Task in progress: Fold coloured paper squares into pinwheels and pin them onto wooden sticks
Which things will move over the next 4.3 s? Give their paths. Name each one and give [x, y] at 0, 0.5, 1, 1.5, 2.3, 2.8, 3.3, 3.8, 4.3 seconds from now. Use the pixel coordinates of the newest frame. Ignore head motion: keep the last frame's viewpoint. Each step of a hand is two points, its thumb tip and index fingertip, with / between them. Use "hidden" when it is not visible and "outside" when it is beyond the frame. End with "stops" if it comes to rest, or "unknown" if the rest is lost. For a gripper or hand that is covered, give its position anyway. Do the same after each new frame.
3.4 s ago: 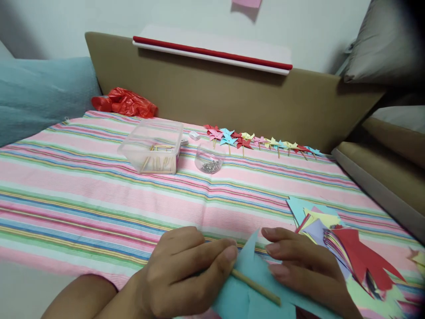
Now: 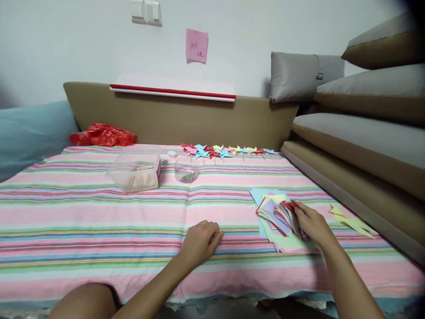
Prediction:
red pinwheel paper: [290, 206] [252, 208] [201, 210] [196, 209] [200, 208] [202, 207] [200, 207] [205, 218] [213, 205]
left hand: [222, 232]/[215, 241] [222, 231]/[217, 240] [203, 203]/[205, 200] [193, 203]/[197, 205] [198, 205]/[203, 209] [205, 211]/[200, 223] [203, 210]/[201, 216] [207, 221]/[202, 203] [212, 217]/[207, 211]

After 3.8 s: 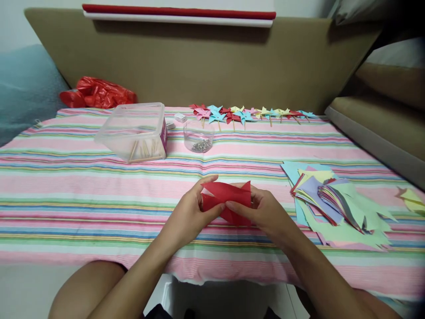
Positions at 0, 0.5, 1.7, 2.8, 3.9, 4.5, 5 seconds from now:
red pinwheel paper: [226, 199] [239, 183] [216, 179] [227, 183] [233, 187] [241, 181] [229, 186]
left hand: [229, 202]/[219, 177] [237, 200]/[228, 190] [217, 181]/[215, 188] [230, 190]/[220, 205] [230, 193]/[221, 204] [229, 191]/[221, 182] [226, 184]/[225, 190]
right hand: [227, 200]/[223, 193] [241, 180]/[233, 182] [228, 200]/[223, 189] [230, 189]/[233, 197] [241, 185]/[235, 183] [240, 183]/[236, 185] [233, 188]/[231, 183]

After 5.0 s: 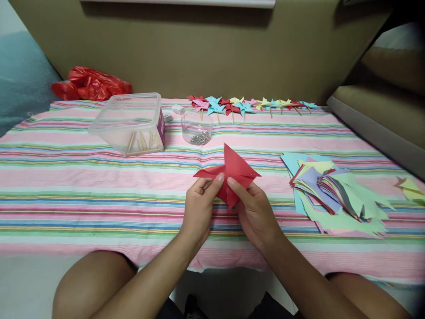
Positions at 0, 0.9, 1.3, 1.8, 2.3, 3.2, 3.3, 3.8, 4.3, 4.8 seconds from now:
red pinwheel paper: [227, 176] [220, 173] [222, 174] [215, 172] [218, 173] [230, 184] [232, 182] [237, 173] [215, 173] [212, 173]
left hand: [224, 175]/[223, 181] [221, 173]/[217, 185] [224, 175]/[218, 188] [214, 170]/[212, 184] [219, 173]/[206, 192] [229, 185]/[216, 196] [231, 185]/[224, 189] [237, 180]/[232, 181] [216, 169]/[216, 179] [215, 169]/[214, 179]
right hand: [232, 178]/[229, 174] [228, 180]/[229, 184] [228, 182]/[229, 186] [220, 188]/[222, 183] [234, 177]/[242, 165] [228, 186]/[226, 182] [230, 183]/[229, 181] [237, 174]/[234, 177] [236, 178]/[243, 165] [227, 182]/[224, 183]

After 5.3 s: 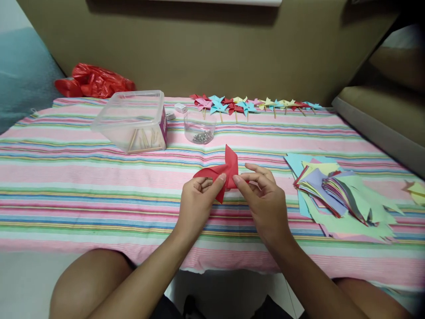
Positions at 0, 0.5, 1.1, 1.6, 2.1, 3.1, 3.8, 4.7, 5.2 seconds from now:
red pinwheel paper: [224, 175] [227, 175] [222, 173] [224, 174] [222, 175] [206, 178] [191, 170] [192, 161] [201, 165]
small metal pin: hidden hidden hidden hidden hidden hidden hidden [262, 173] [250, 169]
left hand: [228, 174]/[219, 193] [231, 176]/[210, 197] [226, 173]/[223, 186] [228, 175]/[218, 193] [226, 174]/[219, 189] [204, 168]/[195, 195] [185, 158]/[202, 173] [194, 159]/[196, 164] [205, 163]/[201, 167]
right hand: [235, 178]/[236, 180] [234, 178]/[234, 181] [231, 181]/[230, 185] [231, 182]/[230, 186] [233, 187]/[229, 185] [218, 127]/[219, 128] [191, 136]/[194, 135] [270, 175]/[263, 166] [253, 182]/[252, 173]

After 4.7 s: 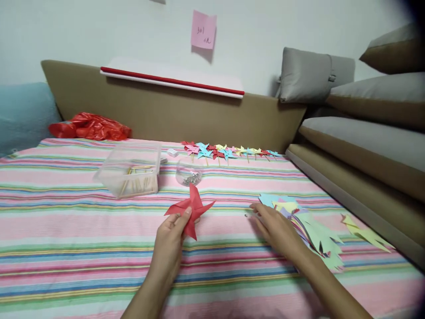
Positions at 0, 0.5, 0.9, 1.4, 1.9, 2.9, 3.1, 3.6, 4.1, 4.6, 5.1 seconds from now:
red pinwheel paper: [191, 210] [198, 212] [201, 213] [206, 212] [209, 214] [210, 214] [211, 215] [213, 214] [216, 215] [219, 216] [217, 223]
small metal pin: [246, 215] [237, 213] [228, 211] [213, 218] [211, 220] [212, 220] [213, 220] [215, 219] hidden hidden hidden
left hand: [194, 209]/[194, 212] [202, 211]/[196, 213] [202, 211]/[195, 224] [208, 214]/[200, 230] [211, 215]/[196, 233] [214, 216]/[199, 237] [214, 217]/[203, 236] [216, 220]/[217, 223] [214, 221]/[215, 217] [211, 222]/[214, 219] [207, 226]/[215, 221]
right hand: [253, 218]/[247, 209] [240, 225]/[239, 215] [233, 212]/[228, 213] [216, 220]/[213, 221] [215, 220]/[211, 222] [216, 219]/[213, 223] [215, 220]/[214, 223] [216, 218]/[218, 219] [216, 220]/[216, 217] [217, 219]/[224, 224] [220, 220]/[219, 221]

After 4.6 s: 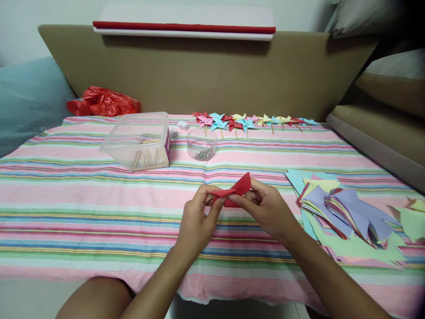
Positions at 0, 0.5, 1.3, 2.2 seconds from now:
red pinwheel paper: [232, 191] [229, 198] [226, 193] [239, 198]
right hand: [230, 195]/[238, 200] [233, 196]/[232, 197] [228, 193]/[230, 200] [239, 197]/[238, 199]

